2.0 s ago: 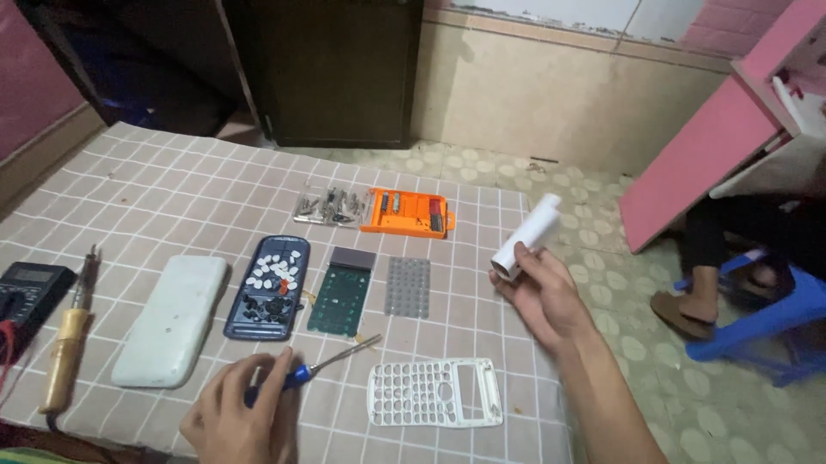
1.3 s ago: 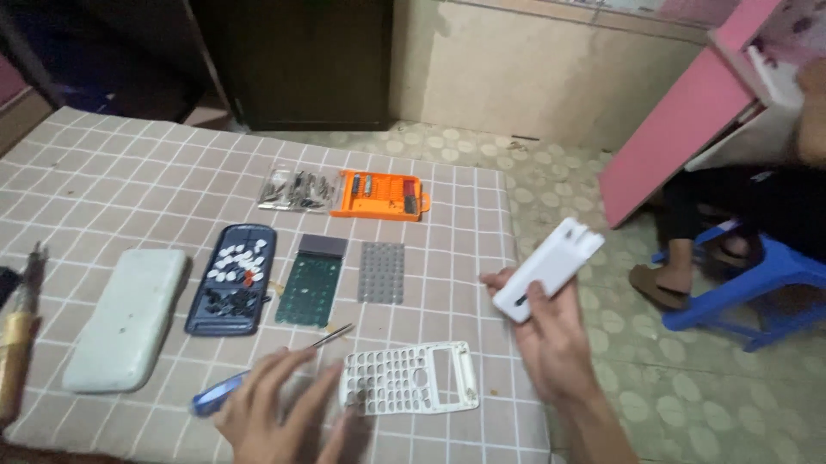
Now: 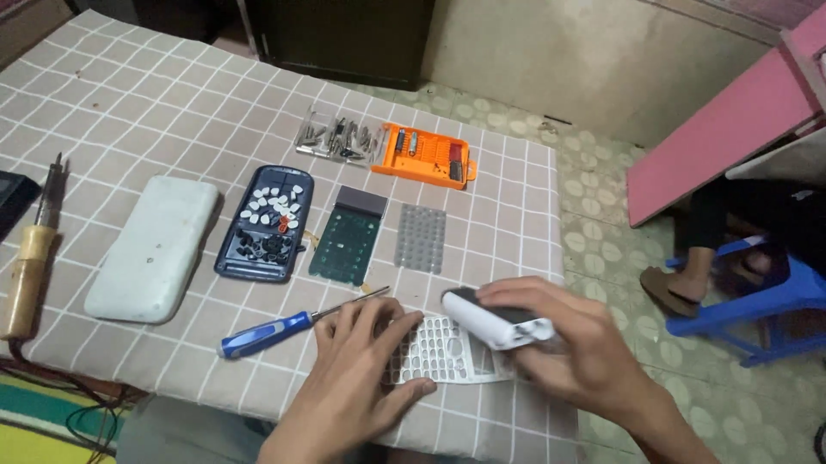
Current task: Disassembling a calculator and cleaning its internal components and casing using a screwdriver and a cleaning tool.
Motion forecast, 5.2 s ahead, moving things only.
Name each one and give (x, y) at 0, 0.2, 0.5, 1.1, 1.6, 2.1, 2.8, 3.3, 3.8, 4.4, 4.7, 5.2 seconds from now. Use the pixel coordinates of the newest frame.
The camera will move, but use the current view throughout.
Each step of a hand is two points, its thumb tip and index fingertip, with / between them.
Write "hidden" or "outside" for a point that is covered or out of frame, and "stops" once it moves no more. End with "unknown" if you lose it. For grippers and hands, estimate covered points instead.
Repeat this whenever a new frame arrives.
white cleaning brush tool: (494, 320) (494, 330) (468, 326) (460, 384) (459, 386) (429, 391) (415, 330) (573, 313) (573, 321) (565, 317) (509, 348) (508, 310)
white calculator front casing: (449, 351) (446, 349) (440, 349) (439, 353) (434, 351) (420, 350) (418, 365) (433, 332) (449, 320) (445, 372) (439, 369) (443, 377)
left hand: (437, 388)/(425, 322) (433, 387)/(420, 322) (434, 389)/(422, 321) (406, 390)/(409, 326) (404, 390)/(406, 325) (405, 391)/(406, 321) (400, 392)/(391, 289) (456, 407)/(403, 324) (461, 319)/(454, 289) (398, 413)/(362, 433) (409, 426)/(378, 346) (409, 427)/(374, 342)
right hand: (504, 351)/(489, 305) (482, 380)/(488, 354) (467, 361)/(465, 316) (443, 429)/(438, 375) (440, 407)/(435, 362) (423, 404)/(410, 347) (410, 356)/(412, 307) (571, 310)/(583, 314) (573, 316)/(579, 330) (567, 314)/(573, 326) (518, 346)/(530, 319) (497, 316)/(520, 311)

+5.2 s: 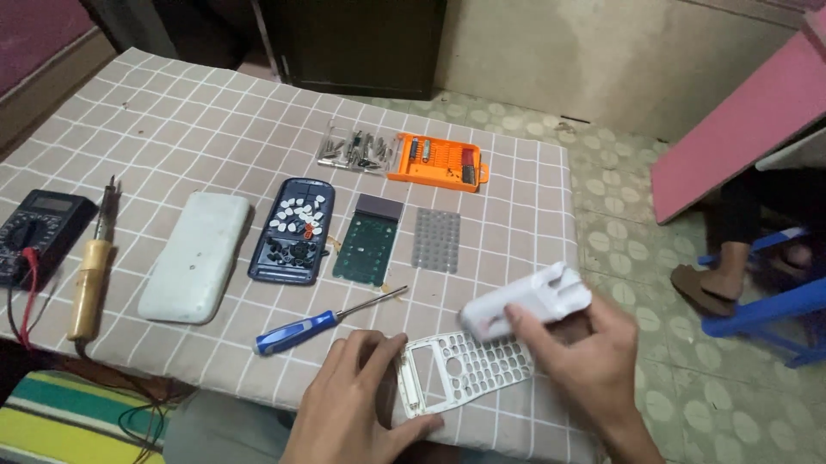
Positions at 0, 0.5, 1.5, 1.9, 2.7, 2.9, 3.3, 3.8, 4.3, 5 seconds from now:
white cleaning brush tool: (524, 303) (446, 359) (511, 358) (516, 324) (527, 352) (566, 298) (569, 292) (553, 322) (539, 323) (585, 340)
white calculator front casing: (465, 370) (452, 382) (454, 364) (456, 369) (451, 364) (455, 366) (466, 357) (466, 367) stops
left hand: (433, 417)/(398, 337) (419, 425)/(405, 347) (420, 423)/(399, 347) (425, 422)/(398, 346) (425, 423)/(392, 346) (427, 425)/(392, 344) (426, 409)/(403, 340) (426, 351)/(391, 356) (449, 403)/(432, 321) (446, 402)/(431, 321)
right hand: (513, 308)/(536, 304) (436, 400)/(440, 345) (511, 356)/(527, 328) (504, 338)/(535, 343) (534, 342)/(565, 346) (548, 308)/(574, 315) (572, 291)/(586, 282) (553, 320)/(566, 315) (510, 350)/(530, 339) (583, 330)/(615, 342)

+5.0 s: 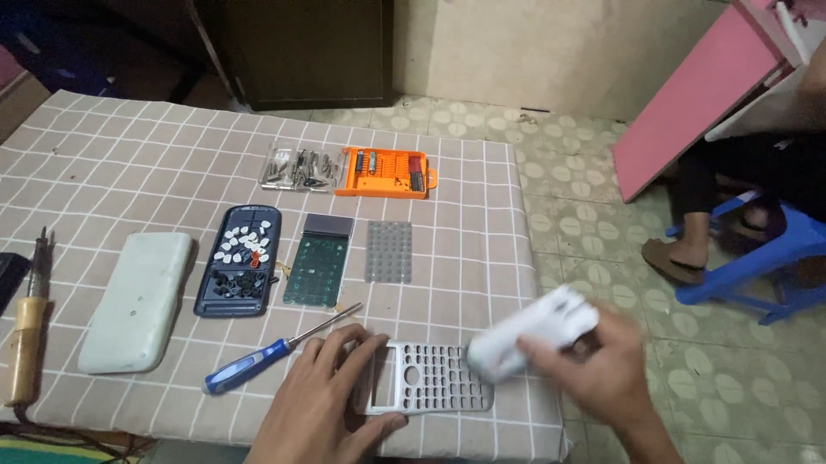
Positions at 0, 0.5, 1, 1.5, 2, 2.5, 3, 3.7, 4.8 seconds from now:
white cleaning brush tool: (530, 335) (546, 316) (623, 316) (538, 267) (386, 205) (310, 239) (325, 253) (398, 252) (408, 271)
white calculator front casing: (426, 378) (495, 324) (486, 347) (408, 355) stops
left hand: (402, 417)/(381, 335) (439, 415)/(424, 343) (438, 378)/(436, 367) (351, 319)/(332, 291) (272, 261)/(300, 227) (283, 273)/(297, 255) (266, 265)/(293, 255) (364, 271)/(371, 234) (338, 253)/(369, 232)
right hand: (527, 325)/(558, 334) (540, 321)/(565, 329) (640, 308)/(636, 319) (548, 261)/(552, 263) (381, 219)/(406, 203) (306, 262)/(295, 229) (312, 283)/(327, 260) (396, 267)/(393, 233) (401, 290)/(403, 269)

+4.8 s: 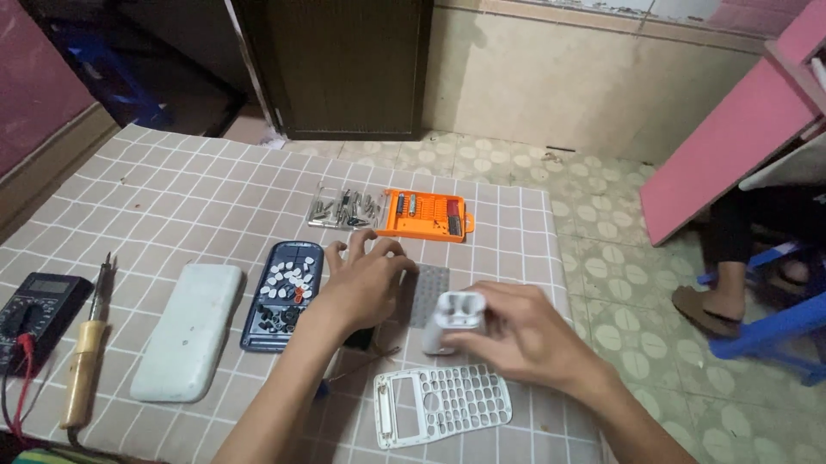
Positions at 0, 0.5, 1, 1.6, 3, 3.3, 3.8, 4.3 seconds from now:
white cleaning brush tool: (453, 320) (463, 219) (451, 212) (522, 287) (522, 252) (538, 278) (535, 285) (533, 287)
gray rubber keypad membrane: (425, 296) (425, 296) (425, 296) (432, 291) (419, 269) (426, 296) stops
left hand: (379, 293)/(409, 274) (411, 311)/(410, 274) (412, 315)/(395, 259) (416, 310)/(425, 305) (410, 289)/(407, 283) (428, 317)/(419, 322) (256, 457)/(260, 451) (211, 409)/(139, 378)
right hand: (446, 339)/(448, 317) (455, 217)/(471, 219) (439, 222)/(456, 219) (534, 272)/(536, 283) (518, 244)/(528, 246) (545, 267)/(548, 277) (544, 271)/(549, 288) (539, 271)/(542, 289)

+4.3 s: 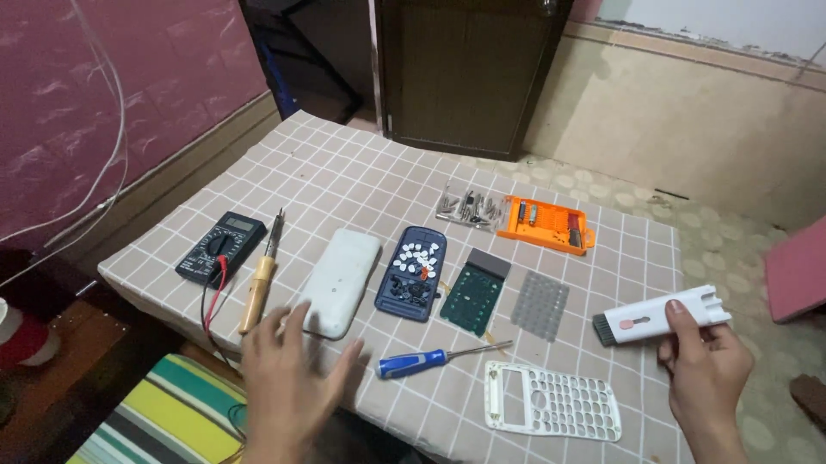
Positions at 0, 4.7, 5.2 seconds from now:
white cleaning brush tool: (662, 317) hidden (652, 249)
left hand: (356, 347)/(306, 307) outside unknown

